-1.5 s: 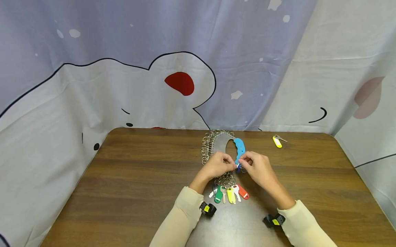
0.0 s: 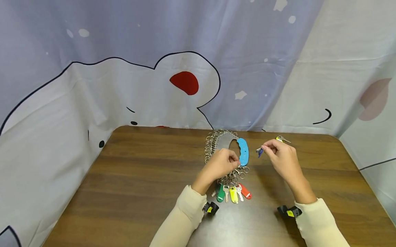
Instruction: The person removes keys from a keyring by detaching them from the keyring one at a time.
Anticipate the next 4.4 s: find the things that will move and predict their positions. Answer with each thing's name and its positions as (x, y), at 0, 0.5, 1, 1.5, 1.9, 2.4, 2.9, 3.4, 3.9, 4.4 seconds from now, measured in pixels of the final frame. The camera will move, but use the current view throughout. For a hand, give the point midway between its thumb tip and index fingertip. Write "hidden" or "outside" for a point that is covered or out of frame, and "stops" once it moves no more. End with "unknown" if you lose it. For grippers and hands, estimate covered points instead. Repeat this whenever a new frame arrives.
key with blue tag: (260, 152) (282, 142) (294, 142) (298, 147) (293, 150) (291, 151) stops
left hand: (236, 163) (224, 150) (222, 154) (218, 163) (217, 165) (215, 169) (218, 171) (217, 172) (218, 174) (227, 176)
right hand: (259, 146) (281, 137) (292, 137) (294, 143) (284, 146) (277, 149) (254, 159) (233, 180) (236, 179) (235, 174)

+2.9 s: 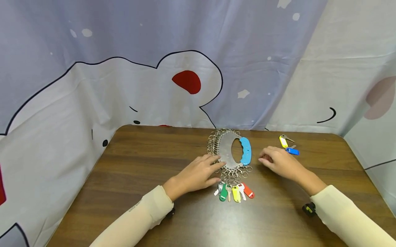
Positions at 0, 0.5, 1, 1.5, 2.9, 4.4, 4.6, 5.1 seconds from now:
key with red tag: (246, 191) (246, 191) (245, 192) (248, 185) (242, 181) (240, 183) (240, 182) (242, 179)
left hand: (221, 170) (220, 171) (221, 173) (229, 176) (231, 169) stops
right hand: (257, 158) (236, 179) (238, 178) (237, 173) (236, 168) stops

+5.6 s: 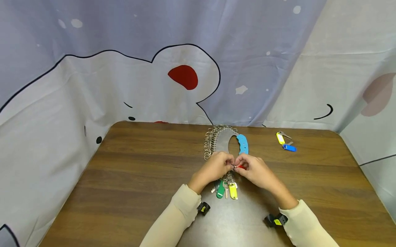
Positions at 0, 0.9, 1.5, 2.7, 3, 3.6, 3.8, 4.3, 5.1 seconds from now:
key with red tag: (240, 167) (241, 172) (238, 171) (239, 175) (239, 175) (238, 175) (237, 175) (239, 174) (239, 172)

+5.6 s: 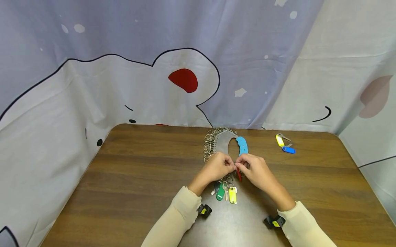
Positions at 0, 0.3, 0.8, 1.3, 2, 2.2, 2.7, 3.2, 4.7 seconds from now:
key with red tag: (239, 174) (239, 174) (239, 174) (240, 174) (239, 174) (240, 174) (241, 170) (245, 166) (287, 147)
left hand: (231, 167) (231, 168) (231, 167) (232, 168) (230, 168) (230, 169) (231, 169) (235, 174) (222, 167)
right hand: (233, 164) (234, 163) (233, 163) (234, 163) (233, 163) (234, 162) (238, 159) (242, 156) (285, 138)

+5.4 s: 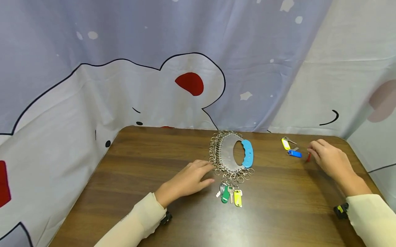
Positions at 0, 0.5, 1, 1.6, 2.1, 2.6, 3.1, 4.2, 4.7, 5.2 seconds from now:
key with red tag: (309, 157) (298, 163) (299, 162) stops
key with yellow tag: (238, 198) (238, 198) (238, 198) (238, 198) (238, 198) (239, 199) hidden (241, 180) (237, 179) (235, 177)
left hand: (213, 172) (214, 175) (215, 175) (219, 173) (224, 172) (228, 171) unknown
right hand: (303, 150) (289, 156) (275, 156) (243, 175) (232, 188) (233, 188) (238, 182) (240, 171) (234, 169) (234, 168)

